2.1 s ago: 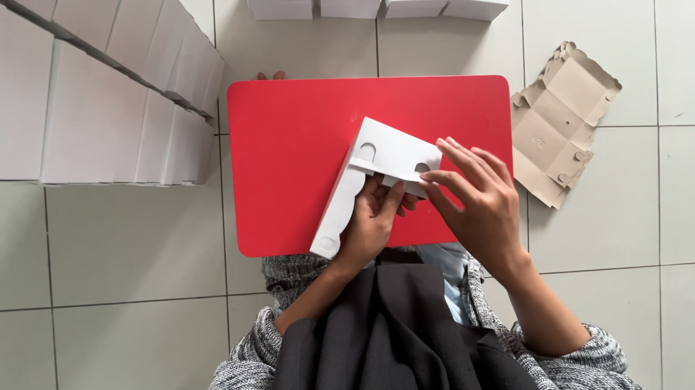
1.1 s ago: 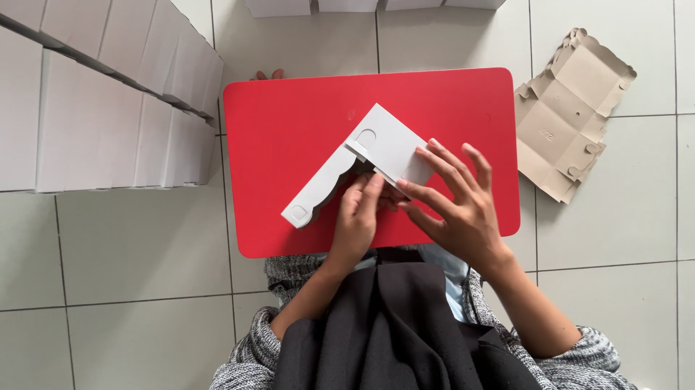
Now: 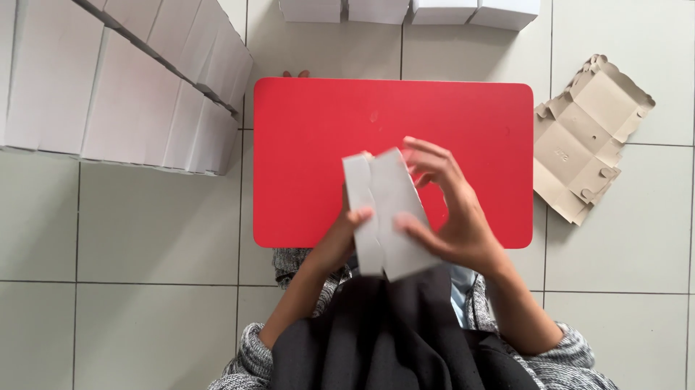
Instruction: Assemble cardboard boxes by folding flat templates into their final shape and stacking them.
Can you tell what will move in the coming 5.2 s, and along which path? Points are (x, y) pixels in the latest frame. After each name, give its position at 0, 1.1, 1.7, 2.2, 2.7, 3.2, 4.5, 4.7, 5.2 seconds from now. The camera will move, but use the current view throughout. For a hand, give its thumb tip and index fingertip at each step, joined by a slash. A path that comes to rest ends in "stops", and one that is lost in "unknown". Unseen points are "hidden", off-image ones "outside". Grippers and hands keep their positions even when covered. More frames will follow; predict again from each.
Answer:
white cardboard box: (389, 214) (377, 179) (365, 191) (404, 53) outside outside outside stops
brown and white cardboard box template: (589, 135) (589, 135) (589, 135) (589, 135) (589, 135) (589, 135) (584, 132) (590, 129) (611, 120)
left hand: (372, 202)/(365, 166) (389, 203)/(339, 134) (367, 217)/(341, 171) (397, 65)/(358, 20) outside outside (510, 168)/(512, 169) (548, 158)/(549, 157) (514, 181)/(514, 177)
right hand: (394, 222)/(399, 160) (408, 222)/(429, 159) (408, 188)/(420, 167) (451, 43)/(450, 38) outside outside (554, 187)/(553, 179) (565, 176)/(558, 179) (667, 154)/(657, 153)

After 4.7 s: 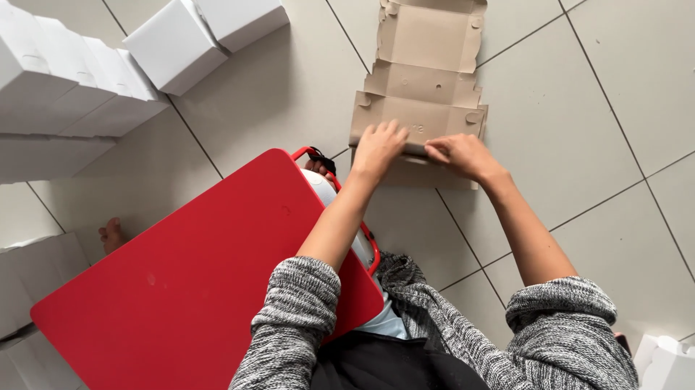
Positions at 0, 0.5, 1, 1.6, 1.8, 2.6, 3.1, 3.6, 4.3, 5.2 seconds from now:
brown and white cardboard box template: (421, 85) (432, 67) (363, 121) (203, 280) (200, 274) (221, 299) (229, 287) (225, 290) (234, 292) (162, 312)
left hand: (397, 143)/(399, 141) (385, 181)/(389, 168) (266, 132)/(311, 98) (153, 307)/(153, 289) (149, 303)/(120, 293) outside (220, 317)/(176, 298) (207, 306)/(151, 293) (211, 301)/(172, 277) outside
right hand: (427, 151)/(427, 151) (495, 88)/(488, 90) (419, 316)/(413, 298) (231, 335)/(240, 331) (230, 328)/(235, 317) (286, 366)/(277, 359) (228, 308)/(202, 285) (187, 284)/(171, 240) (216, 288)/(204, 262) (143, 368)/(149, 376)

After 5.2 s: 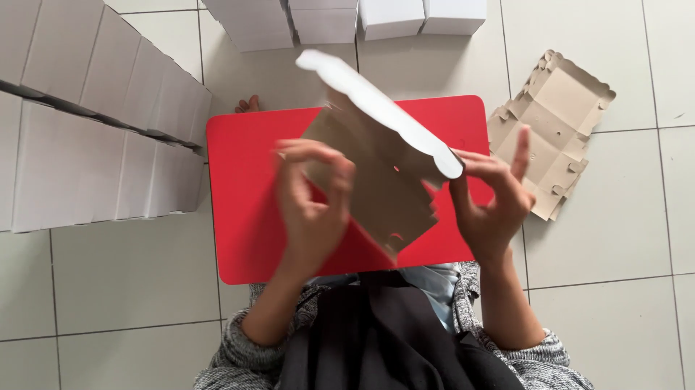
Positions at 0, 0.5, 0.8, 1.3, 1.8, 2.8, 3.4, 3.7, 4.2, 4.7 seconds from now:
brown and white cardboard box template: (375, 163) (354, 163) (346, 167) (344, 166) (340, 164) (347, 161) (348, 186) (349, 190) (343, 168) (348, 156)
left hand: (344, 161)/(333, 154) (409, 194)/(398, 193) (399, 201)/(403, 196) (395, 204)/(403, 194) (402, 211)/(406, 198) (375, 230)/(358, 205) (376, 250)/(367, 215) (378, 252)/(378, 228) (379, 264)/(372, 253) (384, 223)/(382, 183)
right hand: (445, 162)/(454, 167) (424, 187)/(430, 196) (412, 193)/(418, 199) (407, 197)/(410, 207) (398, 197)/(407, 202) (391, 200)/(392, 203) (395, 208)/(394, 214) (386, 219)/(378, 212) (369, 253)/(365, 245) (442, 155)/(464, 131)

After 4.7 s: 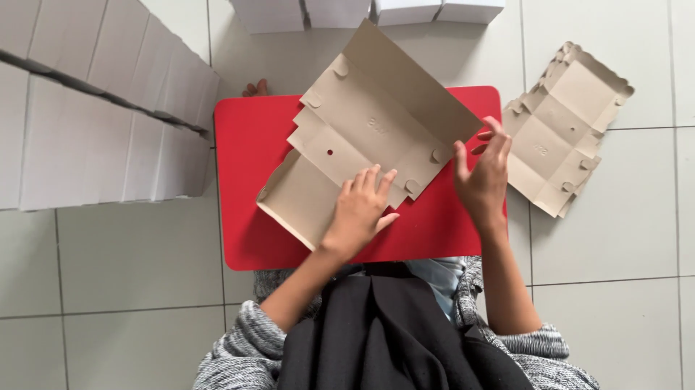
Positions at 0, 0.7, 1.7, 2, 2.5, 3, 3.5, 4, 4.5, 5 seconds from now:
brown and white cardboard box template: (358, 146) (341, 149) (327, 159) (326, 159) (332, 163) (349, 157) (375, 163) (338, 211) (341, 224) (339, 234)
left hand: (392, 216)/(391, 174) (378, 196)/(375, 164) (360, 199)/(364, 199) (371, 202)/(375, 207) (379, 232)/(380, 184) (394, 206)/(394, 201) (411, 238)/(407, 207) (373, 214)/(369, 206) (374, 223)/(364, 212) (363, 236)/(360, 239)
right hand: (455, 147)/(478, 123) (422, 162)/(434, 136) (402, 200)/(404, 200) (391, 199)/(391, 201) (386, 195)/(389, 189) (388, 204)/(427, 166) (403, 201)/(461, 156) (384, 226)/(397, 217) (380, 225)/(378, 227) (375, 240)/(371, 244)

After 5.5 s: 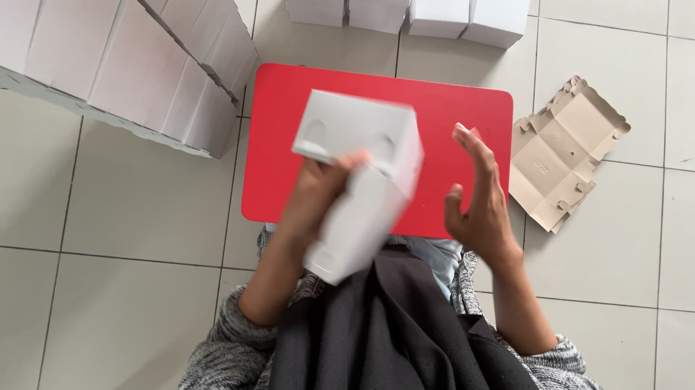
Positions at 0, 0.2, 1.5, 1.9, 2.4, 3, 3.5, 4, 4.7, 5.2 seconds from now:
brown and white cardboard box template: (364, 173) (349, 153) (368, 154) (356, 146) (358, 147) (367, 138) (368, 135) (363, 140) (376, 145) (365, 152)
left hand: (360, 158)/(361, 133) (323, 118)/(341, 107) (415, 196)/(407, 192) (379, 153)/(390, 174) (381, 155)/(384, 161) (379, 132)/(396, 144) (377, 130)/(372, 169) (376, 140)/(381, 169) (398, 172)/(400, 183) (386, 167)/(388, 179)
right hand: (458, 188)/(460, 139) (423, 213)/(446, 152) (413, 134)/(412, 101) (401, 130)/(379, 88) (416, 146)/(376, 129) (395, 114)/(401, 111) (384, 123)/(393, 128) (382, 132)/(386, 134) (388, 150)/(392, 105) (378, 156)/(384, 119)

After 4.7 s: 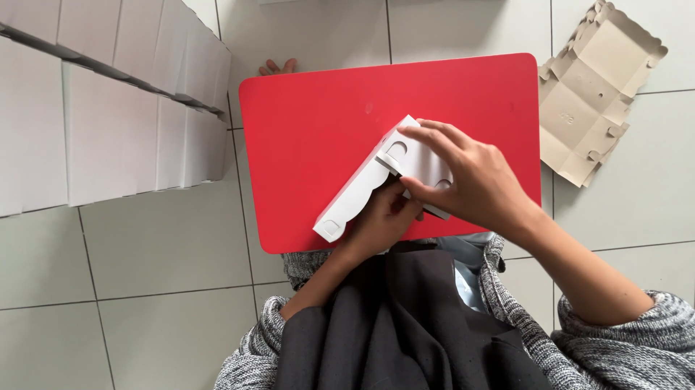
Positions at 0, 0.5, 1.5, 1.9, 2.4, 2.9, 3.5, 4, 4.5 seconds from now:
brown and white cardboard box template: (391, 173) (380, 182) (383, 148) (385, 137) (403, 141) (431, 137) (410, 109) (420, 97) (410, 102)
left hand: (420, 195)/(423, 204) (405, 189)/(408, 200) (403, 168)/(411, 169) (396, 153)/(406, 175) (321, 154)/(311, 125) (410, 154)/(398, 103) (382, 127)/(380, 84) (380, 125)/(383, 92) (417, 163)/(384, 69)
right hand: (406, 180)/(403, 131) (399, 195)/(397, 150) (423, 164)/(434, 175) (415, 176)/(416, 160) (472, 89)/(470, 71) (443, 101)/(459, 74) (433, 162)/(425, 129) (458, 150)/(450, 114) (449, 148)/(465, 91)

